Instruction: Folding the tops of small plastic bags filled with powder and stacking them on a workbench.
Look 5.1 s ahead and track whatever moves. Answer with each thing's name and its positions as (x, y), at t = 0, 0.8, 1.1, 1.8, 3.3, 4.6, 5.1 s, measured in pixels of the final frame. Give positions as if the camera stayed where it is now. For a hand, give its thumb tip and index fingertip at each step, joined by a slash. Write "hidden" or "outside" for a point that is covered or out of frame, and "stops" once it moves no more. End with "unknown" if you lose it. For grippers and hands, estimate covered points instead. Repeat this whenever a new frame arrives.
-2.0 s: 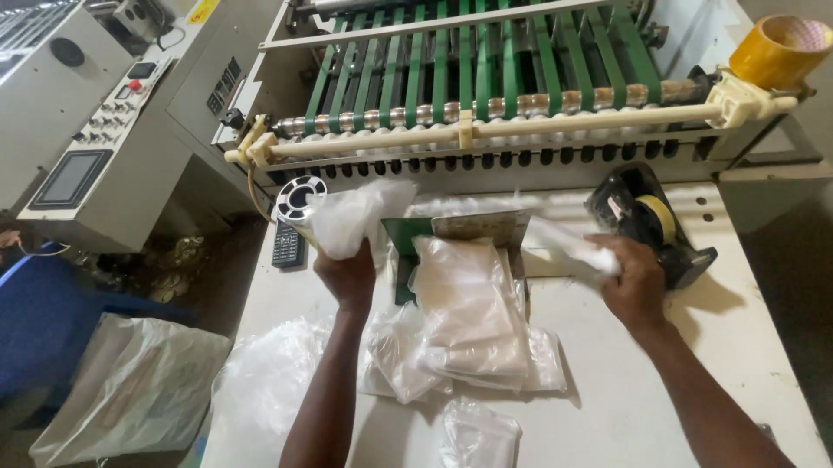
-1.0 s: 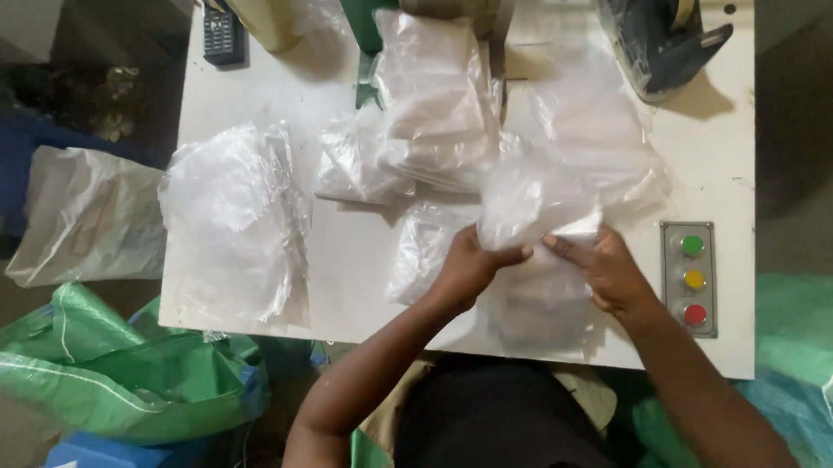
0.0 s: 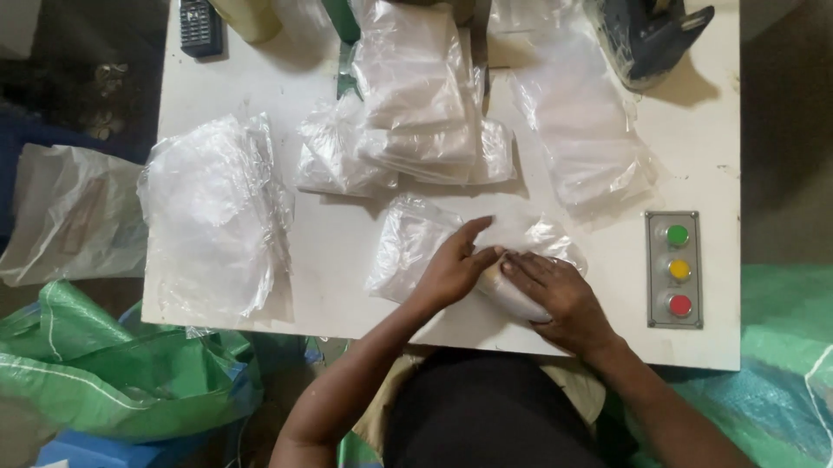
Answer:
bundle of clear plastic bags: (527, 273) (511, 275) (570, 268) (554, 297) (603, 298) (535, 268) (549, 257)
single clear plastic bag: hidden hidden hidden (202, 247) (548, 291) (532, 265) (549, 257)
left hand: (498, 243)/(490, 216) (482, 264)/(473, 248) (222, 260)/(211, 264) (178, 291)/(180, 289) (526, 283)/(503, 284) (580, 318)/(578, 318) (582, 345)/(580, 338)
right hand: (517, 304)/(509, 260) (517, 280)/(523, 259) (561, 235)/(532, 262) (550, 293)/(549, 267) (617, 280)/(575, 310) (562, 291)/(555, 296) (585, 276)/(550, 280)

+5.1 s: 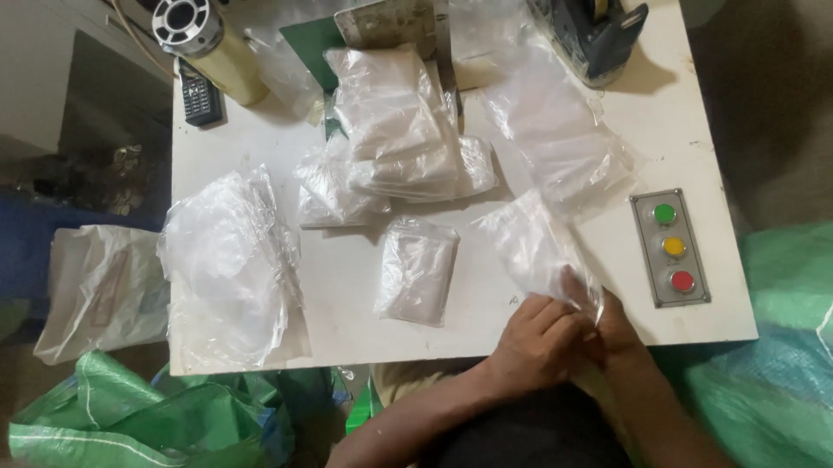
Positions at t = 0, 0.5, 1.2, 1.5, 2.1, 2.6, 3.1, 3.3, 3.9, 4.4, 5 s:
bundle of clear plastic bags: (544, 254) (510, 293) (531, 275) (537, 271) (520, 297) (518, 315) (508, 319) (449, 262) (427, 239) (452, 247) (433, 255)
folded plastic packet: (416, 272) (416, 272) (416, 272) (416, 272) (416, 272) (416, 272) (416, 272) (416, 272) (416, 272) (416, 272) (384, 239)
single clear plastic bag: (544, 254) (524, 297) (543, 275) (549, 270) (520, 297) (518, 315) (508, 319) (449, 262) (427, 239) (452, 247) (433, 255)
left hand: (587, 331)/(584, 325) (523, 289)/(524, 252) (507, 287)/(494, 235) (501, 284)/(493, 238) (483, 263)/(482, 261) (509, 290)/(499, 266) (493, 297)/(484, 303) (440, 270)/(433, 280) (444, 259)/(438, 255) (473, 265)/(471, 265) (446, 297)/(440, 274)
right hand: (583, 267)/(551, 276) (561, 265)/(538, 275) (471, 269)/(488, 213) (486, 262)/(496, 208) (543, 303)/(543, 276) (525, 283)/(522, 273) (531, 281)/(528, 287) (640, 72)/(636, 73) (635, 59)/(642, 69) (478, 249)/(489, 270) (571, 116)/(591, 98)

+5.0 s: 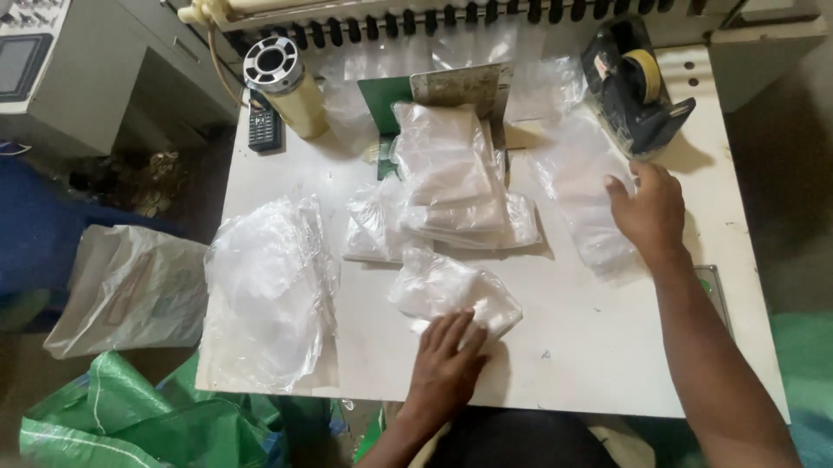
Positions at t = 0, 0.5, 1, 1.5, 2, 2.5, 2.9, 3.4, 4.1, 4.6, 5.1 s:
bundle of clear plastic bags: (471, 302) (423, 306) stops
bundle of clear plastic bags: (590, 195) (589, 238) (615, 297) (558, 294) (543, 328) (554, 323) (557, 327) (727, 306) (603, 347) (544, 363) (559, 336)
folded plastic packet: (423, 279) (386, 264) stops
single clear plastic bag: (471, 302) (423, 306) stops
single clear plastic bag: hidden hidden hidden hidden hidden hidden (269, 304) (540, 333) (526, 349) (545, 320) (552, 307)
left hand: (480, 344)/(477, 321) (517, 313)/(491, 281) (566, 303)/(569, 296) (519, 314)/(513, 294) (533, 325)/(509, 310) (343, 313)/(334, 307) (245, 351)/(245, 351) (501, 298)/(515, 315) (489, 317)/(478, 323) (524, 327)/(509, 328) (496, 323)/(478, 303)
right hand: (610, 185)/(630, 171) (584, 247)/(603, 226) (603, 311)/(612, 282) (568, 358)/(603, 281) (541, 338)/(539, 319) (557, 322)/(569, 300) (563, 321)/(564, 302) (724, 303)/(741, 292) (614, 366)/(594, 330) (551, 377)/(542, 354) (564, 346)/(543, 330)

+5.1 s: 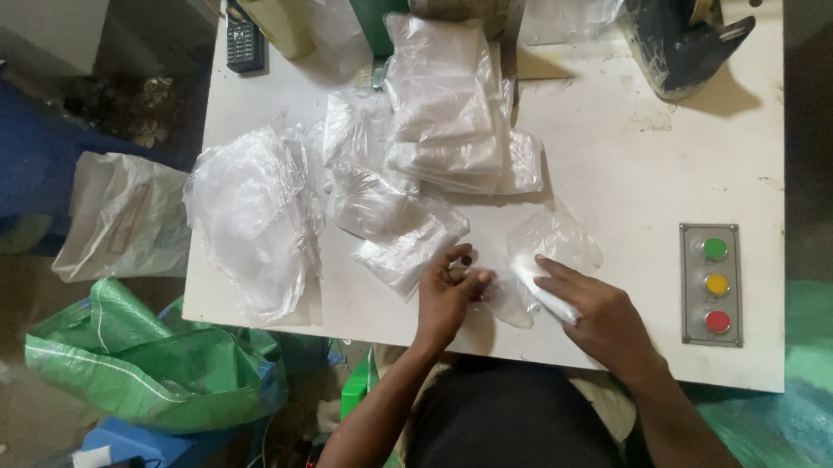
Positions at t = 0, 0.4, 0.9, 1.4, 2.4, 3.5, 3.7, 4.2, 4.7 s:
bundle of clear plastic bags: (547, 289) (550, 306) (543, 283) (527, 241) (511, 267) (514, 335) (511, 335) (452, 242) (490, 237)
single clear plastic bag: (547, 257) (536, 252) (541, 248) (522, 236) (511, 267) (514, 335) (511, 335) (452, 242) (490, 237)
left hand: (485, 271)/(468, 249) (491, 280)/(484, 278) (501, 283)/(515, 254) (563, 285)/(568, 283) (532, 312)/(538, 304) (508, 308)/(497, 304) (506, 316)/(493, 310) (447, 263)/(445, 257) (491, 258)/(496, 253)
right hand: (553, 299)/(532, 281) (540, 309)/(532, 281) (537, 301)/(530, 277) (566, 262)/(558, 258) (647, 267)/(640, 232) (518, 308)/(531, 309) (520, 320)/(534, 330) outside/(720, 21) (677, 127)/(681, 130)

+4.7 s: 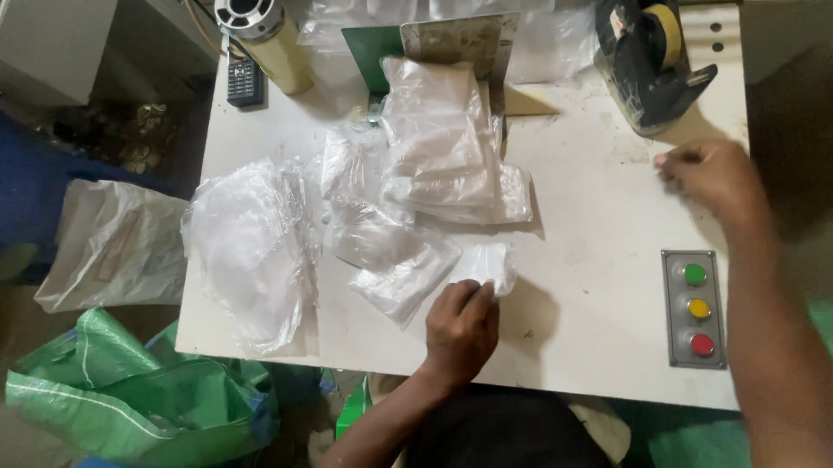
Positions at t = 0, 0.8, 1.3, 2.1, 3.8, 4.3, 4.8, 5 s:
bundle of clear plastic bags: (484, 270) (508, 327) (410, 265) (424, 266) stops
bundle of clear plastic bags: hidden (330, 34) (330, 34) outside (534, 355) (463, 428) (532, 393) (563, 357)
bundle of clear plastic bags: hidden (544, 56) (544, 56) (529, 27) hidden hidden (590, 169) (590, 169)
single clear plastic bag: (484, 270) (508, 327) (410, 265) (424, 266) stops
left hand: (487, 292)/(491, 288) (470, 325)/(479, 310) (375, 316)/(361, 292) outside/(342, 19) (526, 381)/(540, 360) (467, 411)/(471, 418) (534, 342)/(578, 362) (490, 296)/(515, 312)
right hand: (653, 167)/(657, 170) (518, 336)/(511, 318) (433, 311)/(416, 267) outside/(576, 25) unknown

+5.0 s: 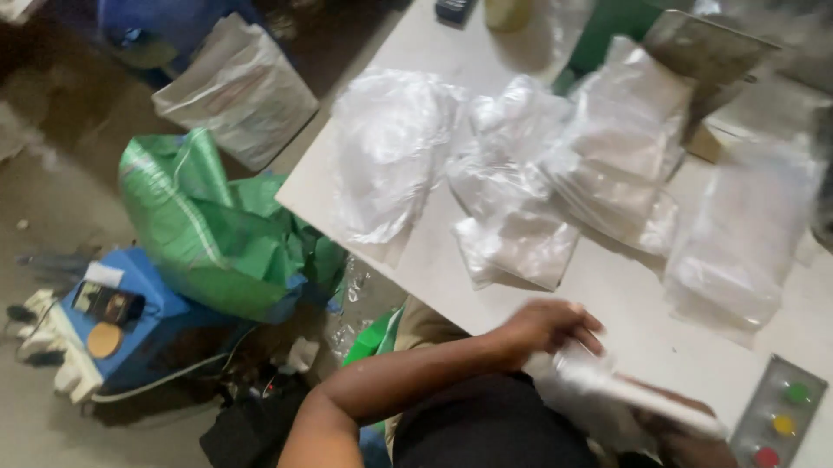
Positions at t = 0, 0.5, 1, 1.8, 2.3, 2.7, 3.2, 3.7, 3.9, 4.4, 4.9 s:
bundle of clear plastic bags: (612, 396) (639, 349) (657, 340) (653, 362) (727, 380) (662, 383) (671, 343) (674, 294) (697, 290) (620, 295) (644, 300)
single clear plastic bag: hidden hidden (377, 163) (595, 354) (605, 330) (614, 344) (645, 307) (647, 284) (674, 289) (602, 295) (622, 306)
left hand: (574, 307)/(590, 334) (624, 337)/(630, 331) (362, 188)/(358, 192) (587, 309)/(592, 311) (559, 327)/(554, 327) (589, 323)/(567, 327) (609, 322)/(617, 312) (657, 346)/(659, 349) (673, 351)/(675, 356) (638, 359)/(655, 344) (625, 324)/(644, 296)
right hand: (664, 397)/(671, 381) (628, 353)/(655, 323) (648, 351)/(653, 339) (660, 414)/(645, 354) (707, 379)/(728, 348) (649, 377)/(650, 368) (670, 343)/(680, 324) (649, 328)/(645, 324) (641, 352)/(642, 343) (634, 328)/(606, 314) (658, 295)/(688, 257)

